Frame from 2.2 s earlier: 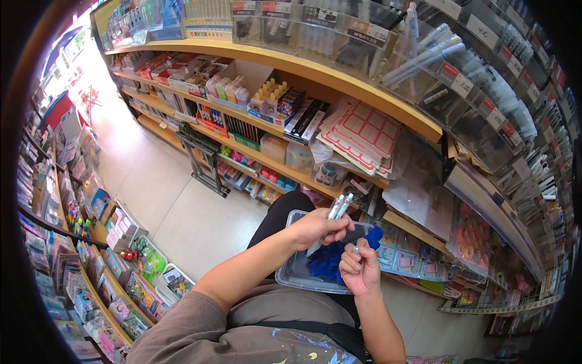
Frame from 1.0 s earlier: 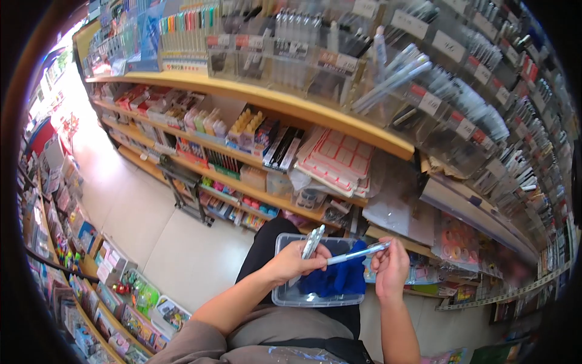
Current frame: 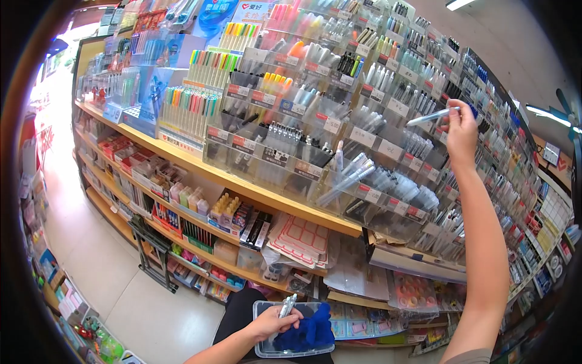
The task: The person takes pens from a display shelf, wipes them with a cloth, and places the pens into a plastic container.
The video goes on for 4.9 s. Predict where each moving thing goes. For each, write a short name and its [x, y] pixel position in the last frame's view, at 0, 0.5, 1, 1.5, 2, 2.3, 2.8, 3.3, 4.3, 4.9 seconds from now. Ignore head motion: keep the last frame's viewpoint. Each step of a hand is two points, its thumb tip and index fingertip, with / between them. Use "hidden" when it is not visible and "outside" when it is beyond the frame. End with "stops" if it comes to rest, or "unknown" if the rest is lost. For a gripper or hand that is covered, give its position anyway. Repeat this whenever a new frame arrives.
light blue pen: [432, 116] [406, 133] hidden hidden hidden hidden hidden hidden hidden hidden
light blue pen: [288, 308] [289, 308] [290, 308] [289, 311] [401, 150] [419, 114] [395, 124] [402, 127] hidden hidden
light blue pen: [283, 310] [283, 310] [283, 311] [283, 315] [284, 316] [286, 315] [284, 316] [284, 317] hidden [408, 128]
left hand: [298, 317]/[302, 318] [297, 316]/[301, 318] [297, 317]/[304, 317] [297, 320]/[304, 321] [298, 318]/[307, 320] [299, 319]/[306, 322] [297, 318]/[305, 321] [298, 318]/[305, 323] [298, 323]/[297, 331] [301, 322]/[308, 323]
right hand: [452, 107]/[448, 103] [410, 124]/[408, 117] [375, 154]/[374, 149] [292, 305]/[293, 306] [436, 144]/[427, 144] [439, 111]/[435, 109] [407, 112]/[408, 106] [407, 120]/[407, 116] [281, 316]/[286, 313] [434, 133]/[432, 128]

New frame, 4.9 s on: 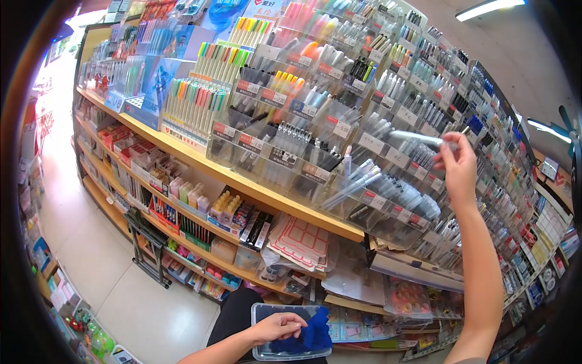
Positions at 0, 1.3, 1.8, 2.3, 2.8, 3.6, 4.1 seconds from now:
light blue pen: [419, 138] [395, 137] hidden hidden hidden hidden hidden
right hand: [444, 145]/[443, 140] [396, 131]/[399, 127] [372, 108]/[385, 112] [368, 110]/[382, 113] [366, 113]/[387, 119] [373, 110]/[389, 113] [373, 110]/[388, 114]

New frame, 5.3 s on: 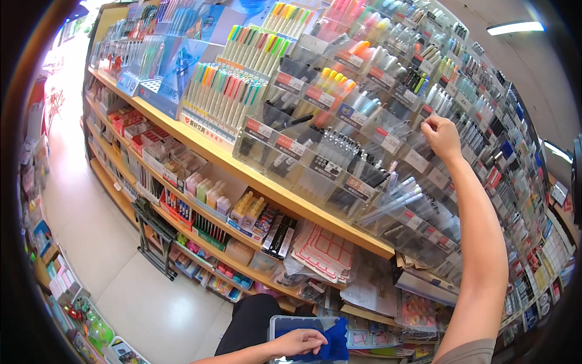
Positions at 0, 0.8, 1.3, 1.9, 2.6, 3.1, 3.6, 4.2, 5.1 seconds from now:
bunch of clear and black pens: [419, 142] [421, 141] [422, 142] [421, 141] [428, 134] [427, 139] [434, 125] [457, 129] [306, 321]
blue cloth: [330, 343] [330, 343] [330, 343] [330, 343] [330, 343] [330, 343] [330, 343] [330, 343] [316, 342]
left hand: [321, 342]/[327, 344] [328, 340]/[331, 342] [327, 338]/[330, 340] [325, 340]/[329, 342] [325, 338]/[330, 341] [325, 339]/[330, 342] [324, 339]/[329, 342] [323, 331]/[328, 336] [324, 337]/[321, 330]
right hand: [424, 125]/[425, 126] [421, 123]/[426, 126] [423, 120]/[426, 126] [423, 119]/[428, 126] [429, 109]/[433, 113] [427, 117]/[437, 119] [444, 95]/[449, 101] [484, 96]/[485, 111] [316, 330]/[313, 325]

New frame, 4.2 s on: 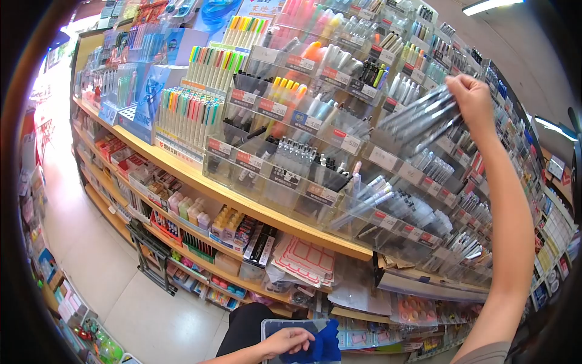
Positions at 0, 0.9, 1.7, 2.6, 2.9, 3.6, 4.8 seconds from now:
bunch of clear and black pens: [421, 119] [294, 329] [280, 322] [285, 324] [284, 324] [285, 324] [290, 323]
blue cloth: [321, 344] [320, 352] [360, 314] [350, 235] [348, 230] [344, 256] [457, 258]
left hand: [307, 335]/[314, 340] [306, 341]/[305, 335] [297, 330]/[293, 328] [299, 331]/[296, 329] [299, 336]/[293, 316] [299, 335]/[297, 335] [304, 333]/[301, 331]
right hand: [447, 78]/[451, 94] [303, 335]/[301, 330] [417, 259]/[401, 258] [386, 150]/[389, 139] [383, 146]/[383, 134] [362, 196]/[379, 161] [523, 220]/[520, 204]

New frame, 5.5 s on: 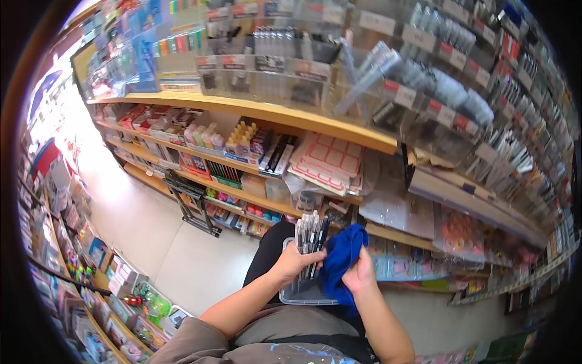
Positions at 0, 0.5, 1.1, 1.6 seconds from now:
bunch of clear and black pens: [309, 240] [321, 254] [317, 249] [328, 259]
black pen: [320, 243] [343, 258] [344, 241] [364, 243]
left hand: [325, 256]/[323, 249] [333, 273]/[331, 263] [330, 268]/[326, 259] [336, 274]/[333, 267]
right hand: [355, 239]/[341, 237] [361, 238]/[365, 233] [336, 257]/[338, 245] [355, 247]/[350, 243]

